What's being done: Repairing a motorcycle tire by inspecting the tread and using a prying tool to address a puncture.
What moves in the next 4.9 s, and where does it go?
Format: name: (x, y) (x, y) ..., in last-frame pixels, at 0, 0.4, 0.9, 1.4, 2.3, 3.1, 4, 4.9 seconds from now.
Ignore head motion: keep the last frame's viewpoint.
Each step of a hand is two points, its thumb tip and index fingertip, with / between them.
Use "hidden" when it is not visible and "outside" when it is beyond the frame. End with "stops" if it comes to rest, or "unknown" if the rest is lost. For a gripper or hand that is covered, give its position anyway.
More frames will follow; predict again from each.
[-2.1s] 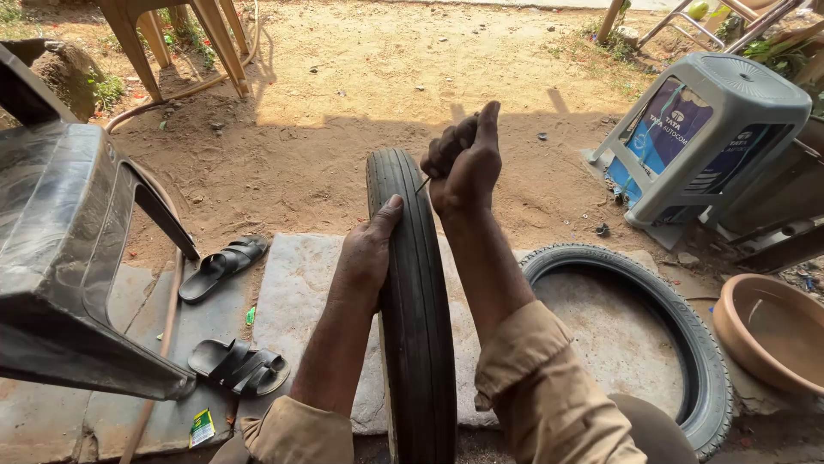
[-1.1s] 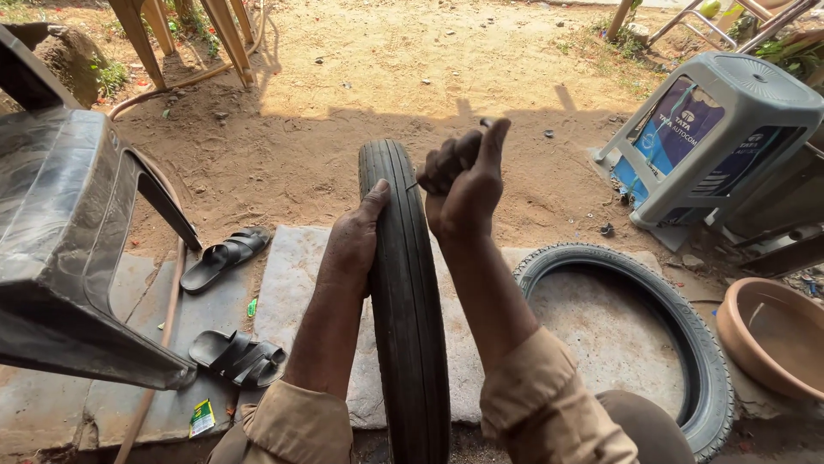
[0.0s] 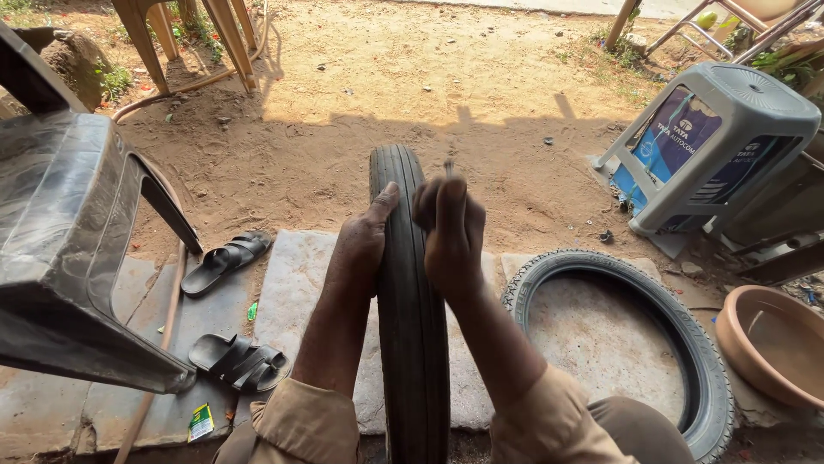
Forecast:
worn ribbed motorcycle tire: (412, 304) (403, 301) (413, 301) (416, 306) (422, 303) (404, 302) (432, 310) (444, 335)
thin metal prying tool: (439, 200) (421, 349) (449, 154) (478, 291) (441, 403) (475, 296) (509, 286) (539, 308)
left hand: (385, 184)/(408, 203) (381, 185)/(401, 202) (390, 185)/(411, 209) (400, 192)/(419, 211) (408, 190)/(427, 213) (383, 188)/(403, 214) (421, 238)/(432, 254) (442, 251)/(453, 277)
right hand: (462, 186)/(435, 220) (415, 374)/(418, 387) (501, 124)/(466, 170) (537, 270)/(497, 317) (403, 451)/(420, 445) (543, 308)/(486, 332) (578, 277)/(518, 312) (614, 310)/(541, 341)

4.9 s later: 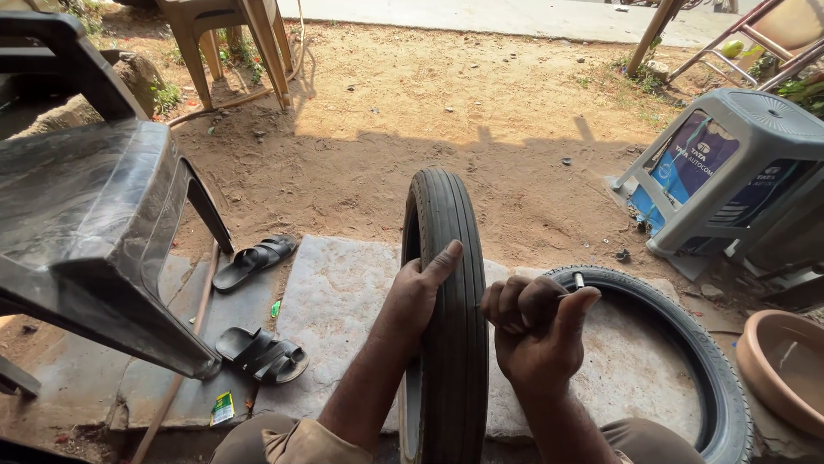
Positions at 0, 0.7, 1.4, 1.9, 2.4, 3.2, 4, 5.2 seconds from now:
worn ribbed motorcycle tire: (449, 322) (431, 313) (425, 307) (423, 302) (425, 304) (428, 302) stops
thin metal prying tool: (533, 293) (468, 177) (472, 218) (471, 196) (471, 193) (476, 227) (487, 265) (448, 153)
left hand: (450, 243)/(460, 272) (416, 199)/(416, 210) (407, 186)/(418, 200) (407, 177)/(416, 191) (414, 184)/(422, 197) (418, 178)/(424, 191) (419, 169)/(421, 188) (422, 183)/(423, 199)
right hand: (599, 293)/(535, 324) (519, 136)/(488, 178) (528, 189)/(491, 234) (536, 186)/(486, 216) (528, 159)/(493, 198) (524, 209)/(485, 253) (534, 272)/(493, 300) (475, 121)/(456, 167)

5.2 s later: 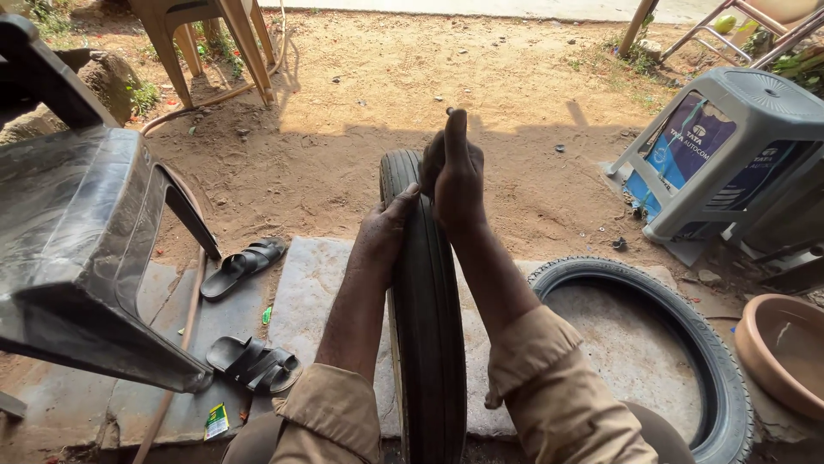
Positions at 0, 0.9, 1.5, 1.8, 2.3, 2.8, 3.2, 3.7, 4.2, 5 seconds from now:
thin metal prying tool: (438, 155) (475, 242) (483, 245) (480, 271) (454, 164) (428, 342) (460, 154) (473, 317) (476, 296) (460, 194)
left hand: (412, 186)/(414, 202) (415, 184)/(421, 197) (407, 174)/(415, 192) (408, 177)/(414, 196) (415, 183)/(424, 198) (421, 175)/(422, 191) (426, 190)/(424, 204) (398, 171)/(411, 191) (400, 176)/(410, 194) (405, 185)/(419, 201)
right hand: (466, 119)/(447, 169) (531, 222)/(494, 268) (548, 240)/(495, 271) (543, 257)/(499, 300) (495, 140)/(467, 185) (436, 348)/(443, 359) (502, 113)/(475, 162) (533, 326)/(485, 346) (533, 296)/(470, 314) (498, 152)/(483, 188)

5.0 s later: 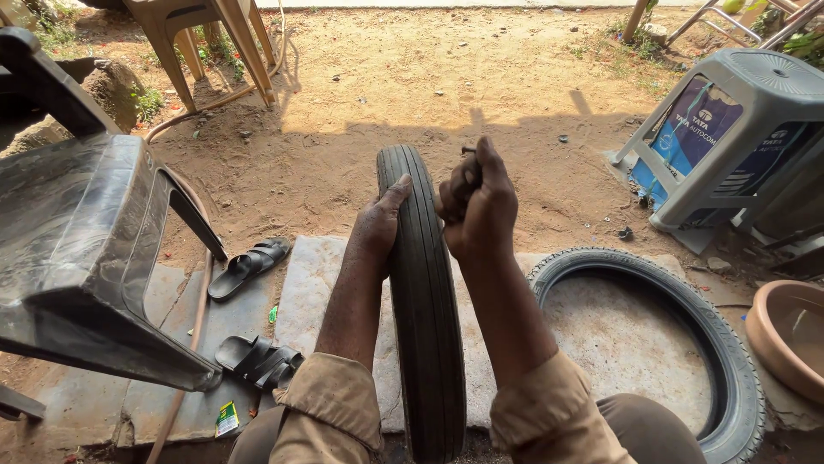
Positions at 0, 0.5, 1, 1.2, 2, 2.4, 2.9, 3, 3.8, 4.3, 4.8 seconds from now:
worn ribbed motorcycle tire: (425, 304) (420, 294) (424, 303) (429, 307) (425, 286) (430, 288) (429, 296) (424, 288) (443, 308) (433, 304) (421, 308)
thin metal prying tool: (455, 184) (449, 262) (446, 178) (449, 151) (472, 232) (485, 249) (472, 178) (461, 172) (483, 168) (493, 261) (472, 285)
left hand: (402, 178)/(417, 193) (400, 161)/(411, 179) (401, 178)/(416, 195) (407, 188)/(412, 202) (419, 208)/(388, 224) (419, 237)/(439, 254) (419, 196)/(424, 217) (412, 178)/(423, 202) (444, 220)/(448, 231) (430, 211)/(438, 225) (410, 217)/(425, 233)
right hand: (492, 140)/(477, 178) (470, 254)/(455, 283) (483, 130)/(467, 175) (496, 97)/(473, 133) (533, 212)/(496, 247) (549, 245)/(501, 274) (536, 147)/(496, 186) (516, 154)/(477, 188) (529, 116)/(500, 163) (542, 242)/(507, 279) (533, 288)/(490, 315)

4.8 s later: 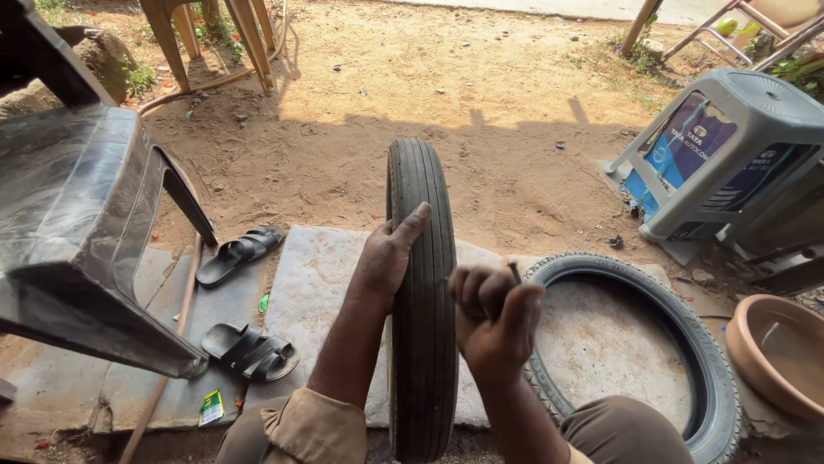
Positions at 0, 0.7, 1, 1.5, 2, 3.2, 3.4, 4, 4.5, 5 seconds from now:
worn ribbed motorcycle tire: (422, 300) (421, 303) (433, 303) (411, 284) (423, 294) (412, 305) (411, 303) (422, 305) stops
thin metal prying tool: (482, 278) (469, 331) (481, 171) (426, 319) (428, 152) (540, 293) (512, 300) (508, 305) outside (498, 300)
left hand: (417, 209)/(429, 226) (421, 213)/(433, 230) (435, 219)/(442, 232) (401, 164)/(416, 182) (409, 192)/(424, 207) (402, 246)/(414, 255) (402, 261)/(412, 266) (418, 253)/(423, 261) (418, 236)/(370, 209) (429, 239)/(383, 209)
right hand: (544, 284)/(497, 310) (514, 355)/(478, 365) (530, 129)/(496, 169) (427, 331)/(422, 344) (429, 102)/(419, 152) (537, 279)/(522, 286) (508, 285)/(493, 299) (504, 295)/(489, 305) (410, 403)/(366, 408) (544, 271)/(505, 265)

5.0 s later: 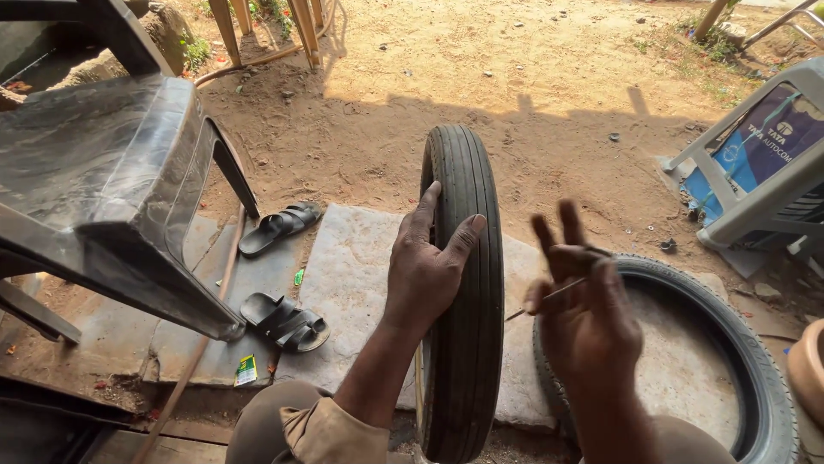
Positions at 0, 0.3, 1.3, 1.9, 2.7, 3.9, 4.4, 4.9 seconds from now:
worn ribbed motorcycle tire: (463, 294) (467, 292) (446, 293) (460, 287) (477, 295) (468, 303) (465, 301) (464, 274)
thin metal prying tool: (554, 294) (500, 343) (512, 292) (524, 289) (541, 281) (579, 242) (533, 217) (525, 158)
left hand: (481, 224)/(434, 190) (485, 221)/(441, 184) (444, 214)/(446, 226) (456, 228)/(463, 242) (477, 257)/(472, 264) (459, 228)/(462, 239) (454, 220)/(468, 237) (474, 151)/(464, 179)
right hand: (609, 267)/(565, 257) (520, 318)/(480, 329) (516, 291)/(503, 292) (532, 283)/(514, 290) (549, 289)/(534, 281) (677, 210)/(599, 266) (612, 195)/(546, 240) (578, 141)/(527, 176)

